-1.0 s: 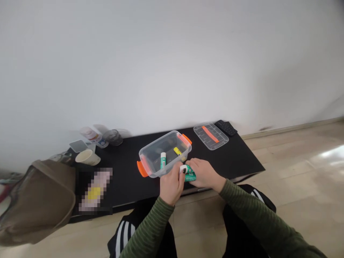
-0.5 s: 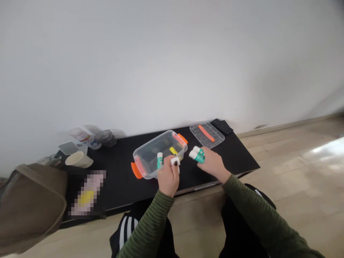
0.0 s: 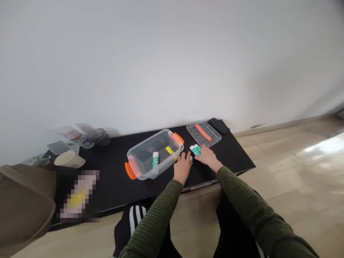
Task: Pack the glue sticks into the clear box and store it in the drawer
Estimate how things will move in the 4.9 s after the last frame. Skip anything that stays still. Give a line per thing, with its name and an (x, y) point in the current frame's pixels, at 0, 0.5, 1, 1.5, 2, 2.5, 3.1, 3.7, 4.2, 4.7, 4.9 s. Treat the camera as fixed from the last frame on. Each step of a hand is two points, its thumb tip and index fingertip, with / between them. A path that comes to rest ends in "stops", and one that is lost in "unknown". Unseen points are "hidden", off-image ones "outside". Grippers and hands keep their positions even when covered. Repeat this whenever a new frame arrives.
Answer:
clear plastic box with orange latches: (155, 154) (155, 154) (155, 158) (162, 163) (158, 161) (151, 157) stops
green and white glue stick: (195, 150) (195, 154) (192, 159) stops
green and white glue stick: (198, 148) (196, 147) (192, 153) stops
green and white glue stick: (155, 161) (155, 161) (155, 161) (156, 160) (156, 159) (177, 176) (181, 173) (208, 148) (199, 145) (195, 145) (195, 148)
yellow glue stick: (170, 151) (170, 151) (167, 152) (161, 152) (156, 151) (176, 168) (178, 164) (209, 141) (200, 144) (197, 143) (196, 143)
white glue stick cap: hidden hidden hidden hidden hidden hidden hidden (187, 160) (185, 158) (181, 157) (180, 157)
yellow glue stick cap: hidden hidden hidden hidden hidden (171, 172) (171, 165) (190, 170) (187, 166) (185, 164) (185, 164)
left hand: (190, 164)/(189, 153) (185, 162)/(192, 154) (167, 172)/(167, 168) (173, 181)/(175, 184) (171, 177)/(174, 173) (168, 172)/(169, 161) (172, 162)/(172, 163) (192, 172)/(188, 168) (189, 170)/(184, 163) (186, 169)/(182, 162) (184, 169)/(182, 161)
right hand: (195, 158)/(200, 150) (197, 152)/(198, 148) (165, 154)/(164, 150) unknown

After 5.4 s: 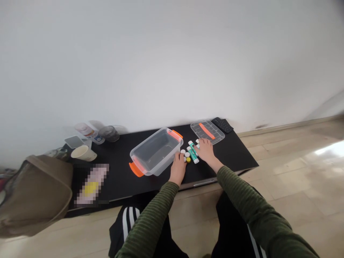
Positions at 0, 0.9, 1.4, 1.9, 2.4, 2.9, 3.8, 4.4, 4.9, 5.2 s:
green and white glue stick: (193, 154) (193, 154) (193, 154) (193, 152) (190, 157) (192, 157) (191, 161) (195, 157) (192, 152) (191, 153)
left hand: (184, 164)/(186, 155) (169, 152)/(177, 173) (184, 162)/(183, 158) (183, 163)/(181, 162) (179, 156)/(181, 155) (181, 157)/(181, 156) (181, 159)/(182, 157) (187, 158)/(186, 155) (187, 164)/(190, 161) (185, 166)/(188, 163)
right hand: (195, 146)/(197, 141) (205, 140)/(205, 163) (198, 156)/(200, 158) (195, 158)/(198, 159) (199, 164)/(200, 165) (201, 162)/(199, 157) (197, 166)/(193, 164) (196, 164)/(198, 165) (193, 159)/(195, 154) (194, 157)/(196, 154)

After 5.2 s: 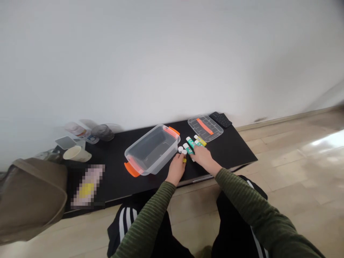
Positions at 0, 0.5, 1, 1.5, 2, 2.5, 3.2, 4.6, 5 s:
yellow glue stick: (200, 140) (199, 140) (199, 141) (194, 145) (190, 154) (191, 156) (197, 143) (200, 140) (200, 140)
yellow glue stick cap: (184, 161) (184, 160) (183, 157) (178, 151) (177, 155) (181, 156) hidden hidden hidden
left hand: (184, 163)/(187, 159) (183, 163)/(185, 158) (184, 160)/(186, 157) (177, 151)/(179, 150) (178, 154)/(179, 154) (183, 157)/(183, 155) (184, 154)/(184, 149) (186, 158)/(183, 158) (180, 151)/(181, 151)
right hand: (192, 153)/(194, 150) (204, 143)/(204, 142) (203, 144)/(203, 143) (200, 149)/(196, 145) (197, 156)/(193, 152) (198, 158)/(193, 154) (202, 150)/(200, 147) (199, 151)/(201, 149) (199, 150)/(198, 147)

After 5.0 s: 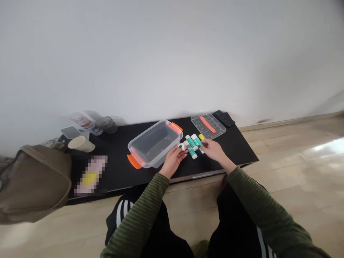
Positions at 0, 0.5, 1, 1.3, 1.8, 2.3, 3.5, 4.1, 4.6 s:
green and white glue stick: (191, 143) (191, 143) (191, 143) (191, 143) (191, 143) (191, 143) (191, 143) (190, 138) (192, 150)
green and white glue stick: (198, 142) (195, 147) (198, 147) (198, 149) (200, 150) (203, 138) (200, 141) stops
left hand: (183, 147)/(183, 147) (181, 145)/(181, 145) (184, 147)/(185, 146) (185, 148)/(186, 146) (187, 148)/(188, 146) (185, 152)/(186, 144) (182, 154)/(184, 150) (184, 152)/(183, 151) (179, 146)/(181, 149)
right hand: (200, 147)/(200, 144) (198, 151)/(194, 146) (199, 151)/(194, 146) (199, 153)/(195, 148) (197, 152)/(194, 151) (204, 141)/(205, 140) (193, 144)/(195, 143) (194, 142)/(196, 141) (196, 154)/(194, 150)

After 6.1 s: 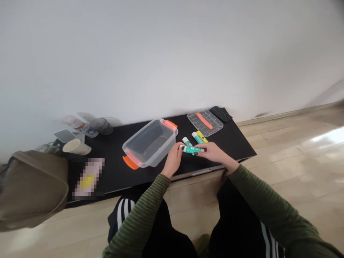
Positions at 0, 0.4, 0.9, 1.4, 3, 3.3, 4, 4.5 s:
clear plastic box with orange latches: (150, 143) (150, 143) (153, 144) (165, 153) (162, 152) (163, 154) (169, 152) (171, 151)
green and white glue stick: (189, 145) (189, 145) (189, 145) (189, 145) (193, 149) (185, 150) (165, 154) (163, 161)
green and white glue stick: (193, 150) (187, 153) (186, 139) (157, 159) (149, 172) stops
left hand: (182, 147)/(185, 148) (172, 150)/(174, 143) (132, 152)/(130, 146) (145, 164)/(141, 152) (138, 154)/(134, 148) (138, 154)/(134, 147) (144, 152)/(141, 146) (145, 152)/(142, 146)
right hand: (197, 154)/(193, 150) (193, 153)/(190, 155) (190, 141)/(189, 141) (164, 161)/(166, 158) (191, 145)/(193, 143) (188, 148)/(192, 147) (166, 160)/(170, 156) (166, 164)/(166, 160)

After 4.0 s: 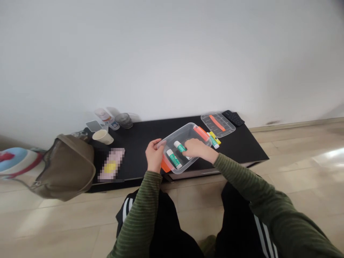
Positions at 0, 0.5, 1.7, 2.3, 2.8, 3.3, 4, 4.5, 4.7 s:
clear plastic box with orange latches: (184, 148) (185, 148) (186, 148) (190, 149) (191, 149) (189, 149) (190, 149) (198, 149) (199, 149)
green and white glue stick: (182, 149) (179, 156) (182, 156) stops
green and white glue stick: (213, 142) (213, 142) (211, 128) (186, 146) (187, 152) stops
yellow glue stick: (215, 138) (215, 138) (215, 138) (215, 138) (215, 138) (216, 138) (215, 130) (199, 143) (200, 150)
left hand: (164, 145)/(161, 140) (165, 145)/(162, 140) (165, 144)/(161, 141) (168, 148)/(166, 141) (169, 147)/(167, 141) (169, 145)/(166, 141) (170, 144)/(167, 140) (178, 144)/(175, 139) (178, 145)/(176, 139)
right hand: (183, 154)/(186, 152) (181, 159)/(181, 156) (210, 132)/(214, 132) (188, 151)/(191, 149) (191, 147)/(189, 148) (217, 137)/(218, 136) (216, 135)/(219, 133) (202, 147)/(203, 147) (198, 151)/(200, 147)

